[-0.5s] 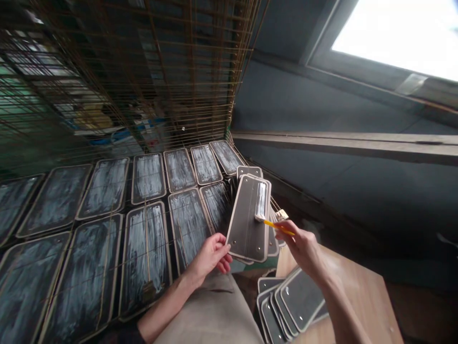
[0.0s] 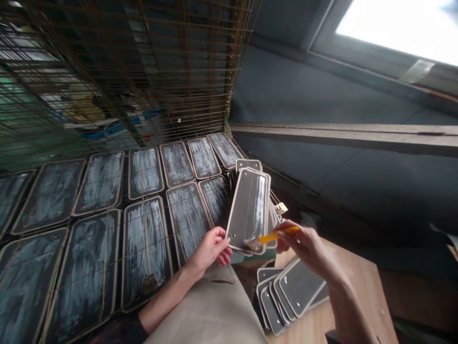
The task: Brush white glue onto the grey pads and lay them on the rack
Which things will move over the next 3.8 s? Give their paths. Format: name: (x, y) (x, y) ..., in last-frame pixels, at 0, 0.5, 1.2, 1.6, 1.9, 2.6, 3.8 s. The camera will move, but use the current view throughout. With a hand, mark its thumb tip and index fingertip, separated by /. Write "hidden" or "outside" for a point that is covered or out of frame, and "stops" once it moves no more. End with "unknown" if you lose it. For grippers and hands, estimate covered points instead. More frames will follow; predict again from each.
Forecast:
yellow-handled glue brush: (272, 237) (265, 176) (255, 190) (256, 234) (265, 208) (265, 201) (283, 237)
right hand: (281, 233)/(274, 232) (269, 178)/(267, 176) (258, 193)/(256, 192) (264, 236)/(258, 237) (274, 205)/(271, 205) (270, 206)/(266, 203) (293, 236)/(287, 232)

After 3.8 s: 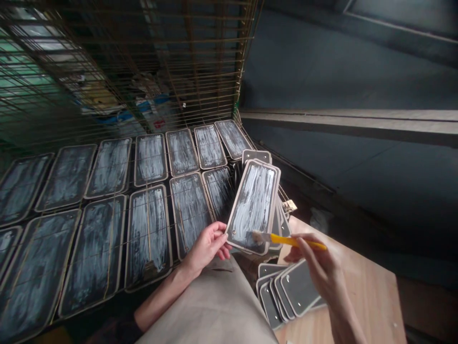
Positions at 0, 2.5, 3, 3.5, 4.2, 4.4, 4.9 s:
yellow-handled glue brush: (288, 241) hidden hidden (271, 234) (283, 178) (280, 194) (273, 259)
grey pad with beige border: (253, 206) outside outside (4, 186) stops
grey pad with beige border: hidden (215, 180) (215, 180) (215, 180) (250, 209) stops
left hand: (231, 234)/(230, 233) outside unknown

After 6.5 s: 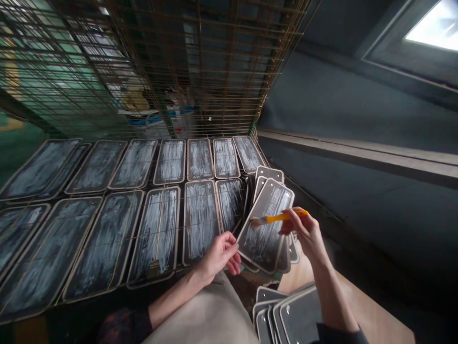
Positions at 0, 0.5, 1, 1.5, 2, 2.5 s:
yellow-handled glue brush: (278, 218) (282, 197) (284, 200) (303, 195) (296, 207) (297, 265)
right hand: (291, 214)/(285, 216) (295, 192)/(290, 195) (292, 205)/(287, 202) (307, 199)/(303, 195) (301, 215)/(296, 210) (303, 277)/(296, 265)

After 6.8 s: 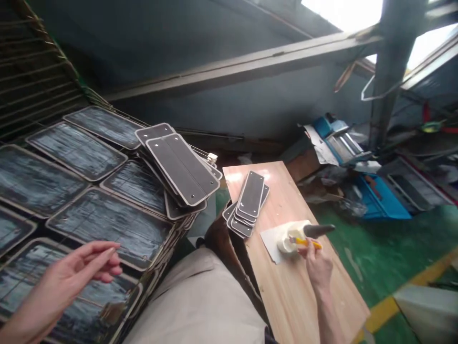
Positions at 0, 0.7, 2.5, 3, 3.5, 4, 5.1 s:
yellow-handled glue brush: (304, 243) (297, 248) (293, 234) (223, 150) (180, 130) (201, 173) (170, 143)
right hand: (307, 240)/(306, 239) (298, 248)/(295, 247) (296, 231)/(295, 230) (231, 152)/(227, 149) (182, 131)/(180, 130) (206, 171)/(203, 174) (172, 141)/(170, 143)

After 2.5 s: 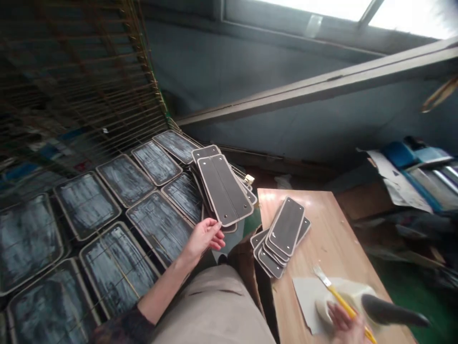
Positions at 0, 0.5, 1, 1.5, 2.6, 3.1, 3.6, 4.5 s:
yellow-handled glue brush: (342, 302) (262, 179) (226, 155) (237, 199) (215, 167) (213, 188) (223, 187) (234, 205)
grey pad with beige border: (224, 188) (218, 189) (217, 193) stops
left hand: (224, 223)/(220, 228) (213, 217)/(210, 226) (206, 219)/(205, 228) (206, 219)/(203, 228) (204, 220)/(205, 227) stops
right hand: (349, 300)/(346, 296) (270, 183)/(266, 178) (227, 157)/(225, 155) (243, 199)/(239, 200) (217, 166)/(215, 166) (216, 188)/(213, 189) (228, 178)/(227, 181) (241, 207)/(234, 206)

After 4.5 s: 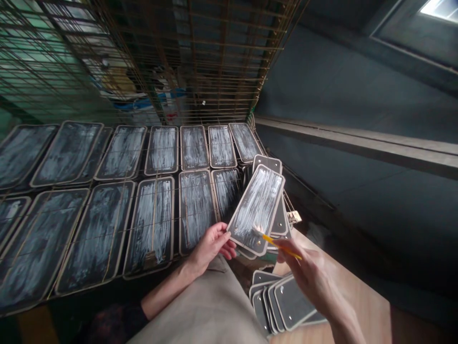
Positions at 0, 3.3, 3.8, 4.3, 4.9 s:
yellow-handled glue brush: (277, 244) (307, 254) (298, 212) (294, 220) (309, 215)
grey pad with beige border: (256, 209) (115, 150) stops
grey pad with beige border: hidden (268, 195) (268, 195) (267, 196) (265, 206)
left hand: (234, 231)/(232, 235) (96, 179)/(95, 182) (249, 225)/(245, 221) (258, 219)/(248, 221) (251, 231)/(247, 229)
right hand: (284, 253)/(276, 245) (321, 267)/(316, 253) (315, 223)/(308, 216) (308, 235)/(303, 225) (321, 225)/(316, 216)

